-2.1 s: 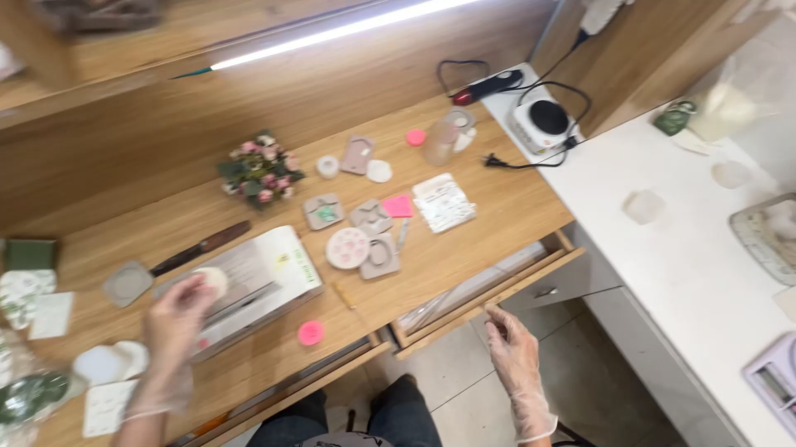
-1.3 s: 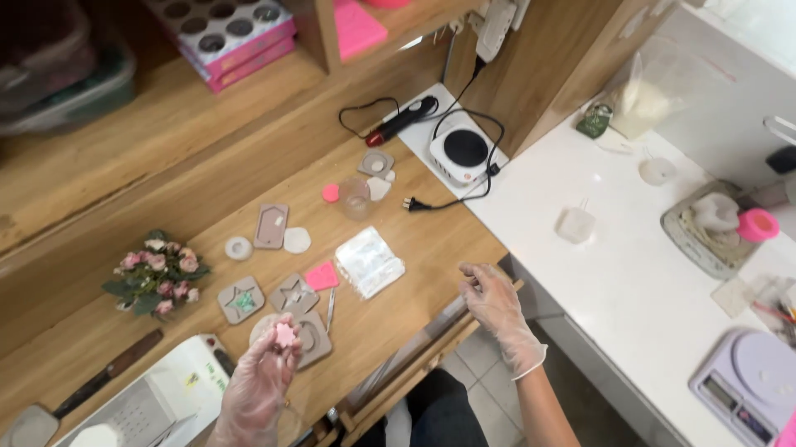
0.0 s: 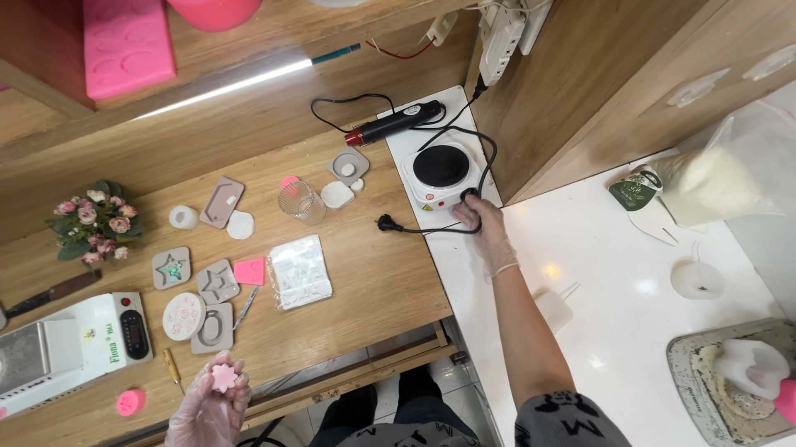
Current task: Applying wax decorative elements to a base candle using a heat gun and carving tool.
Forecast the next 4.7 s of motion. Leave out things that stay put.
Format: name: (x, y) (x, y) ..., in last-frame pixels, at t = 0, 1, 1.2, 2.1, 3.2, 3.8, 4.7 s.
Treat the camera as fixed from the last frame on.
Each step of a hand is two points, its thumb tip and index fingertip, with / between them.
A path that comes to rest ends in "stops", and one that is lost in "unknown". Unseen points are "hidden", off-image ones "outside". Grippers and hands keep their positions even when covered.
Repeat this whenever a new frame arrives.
pink wax flower: (224, 376) (196, 370) (216, 357) (278, 306) (316, 298) (300, 311) (259, 325)
white electric hot plate: (442, 174) (451, 186) (483, 221) (627, 212) (634, 206) stops
left hand: (208, 379)/(225, 356) (180, 372)/(199, 348) (201, 356)/(218, 336) (265, 300)/(281, 286) (305, 293)/(323, 283) (289, 306)/(310, 293) (243, 325)/(262, 305)
right hand: (472, 200)/(468, 203) (480, 206)/(474, 205) (518, 244)/(511, 240) (677, 229)/(665, 229) (610, 344)/(628, 334) (564, 359)/(588, 346) (492, 274)/(504, 250)

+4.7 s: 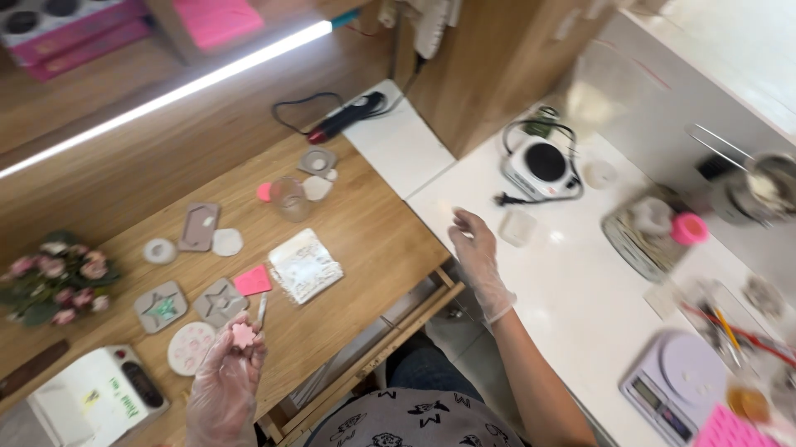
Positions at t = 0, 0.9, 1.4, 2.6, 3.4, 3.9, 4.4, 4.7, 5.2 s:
pink wax flower: (244, 335) outside (220, 381) outside outside outside outside outside outside
black heat gun with red nozzle: (347, 117) (341, 115) (411, 138) outside outside outside outside outside outside
left hand: (228, 336)/(241, 316) outside/(250, 440) (205, 392)/(209, 366) outside outside outside outside outside outside
right hand: (453, 231)/(456, 211) (339, 99)/(335, 110) (414, 132)/(401, 126) (133, 365)/(40, 410) outside outside outside outside outside

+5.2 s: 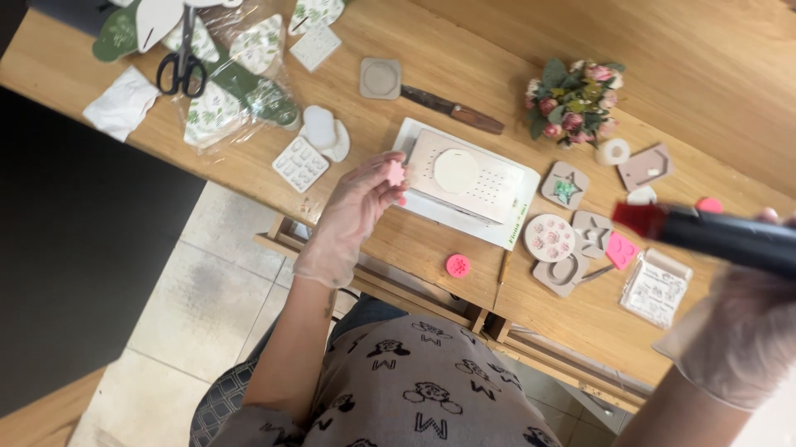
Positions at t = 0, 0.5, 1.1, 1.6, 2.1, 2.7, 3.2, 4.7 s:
pink wax flower: (396, 173) (568, 239) (674, 333) (577, 301) (539, 321) (553, 302) (395, 258) outside
black heat gun with red nozzle: (721, 237) outside outside outside (760, 365) (790, 374) stops
left hand: (385, 169)/(399, 155) (559, 235)/(573, 222) (671, 329)/(668, 310) (576, 299)/(578, 285) (537, 319)/(537, 305) (548, 307)/(548, 285) (381, 265)/(393, 241) outside
right hand: outside/(788, 229) outside outside outside (778, 349)/(773, 354) (685, 348)/(699, 347) (571, 244)/(576, 231) outside

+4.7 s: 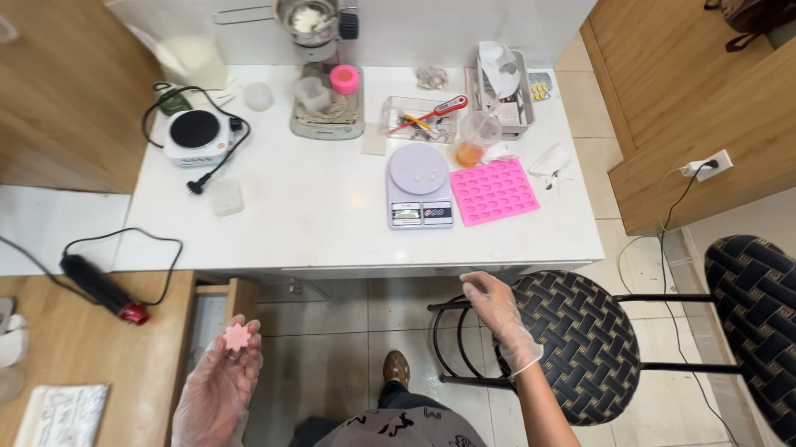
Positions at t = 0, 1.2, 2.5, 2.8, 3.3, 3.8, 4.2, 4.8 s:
pink wax flower: (236, 337) (307, 207) (308, 220) (324, 216) (327, 209) (329, 216) (334, 222) (339, 221)
crumpled white tissue: (499, 67) (499, 67) (526, 80) (540, 68) (531, 89) (533, 108) (567, 81) (567, 81)
printed paper leaflet: (504, 109) (504, 109) (504, 109) (511, 121) (536, 111) (522, 144) (554, 104) (554, 104)
red digital thermometer: (440, 110) (440, 110) (440, 110) (440, 110) (440, 110) (440, 110) (440, 110) (484, 107)
left hand: (218, 343)/(242, 320) (297, 203)/(310, 200) (302, 213)/(310, 214) (316, 206)/(326, 211) (319, 201)/(329, 204) (321, 208)/(331, 211) (326, 214)/(334, 215) (330, 213)/(337, 216)
right hand: (468, 288)/(464, 281) (518, 228)/(514, 221) (544, 130)/(541, 106) (534, 131)/(525, 106) (540, 79)/(519, 102) (553, 144)/(548, 107) (517, 113)/(513, 108) (504, 134)/(495, 120)

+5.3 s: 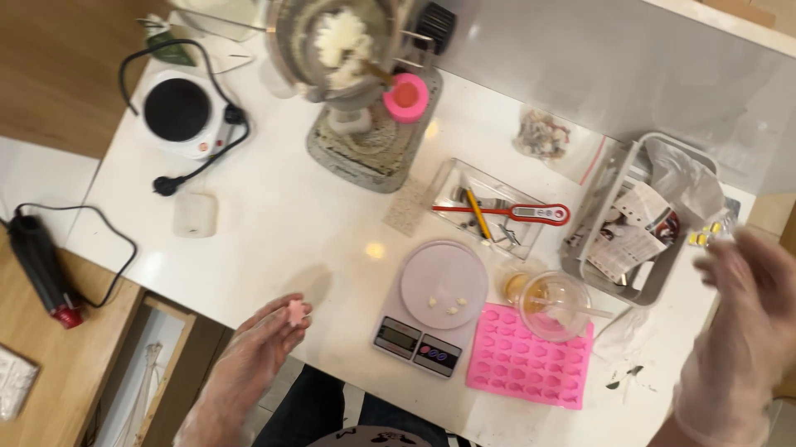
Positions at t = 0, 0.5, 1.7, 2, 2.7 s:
pink wax flower: (297, 312) (240, 345) outside outside outside
wooden drawer with long wicks: (155, 379) (155, 379) (155, 379) (155, 379) outside
left hand: (282, 313)/(298, 297) (219, 353)/(240, 325) outside outside outside
right hand: (718, 248)/(742, 234) (385, 349)/(370, 331) (257, 205)/(254, 171) (289, 107)/(301, 69) (172, 394)/(141, 383)

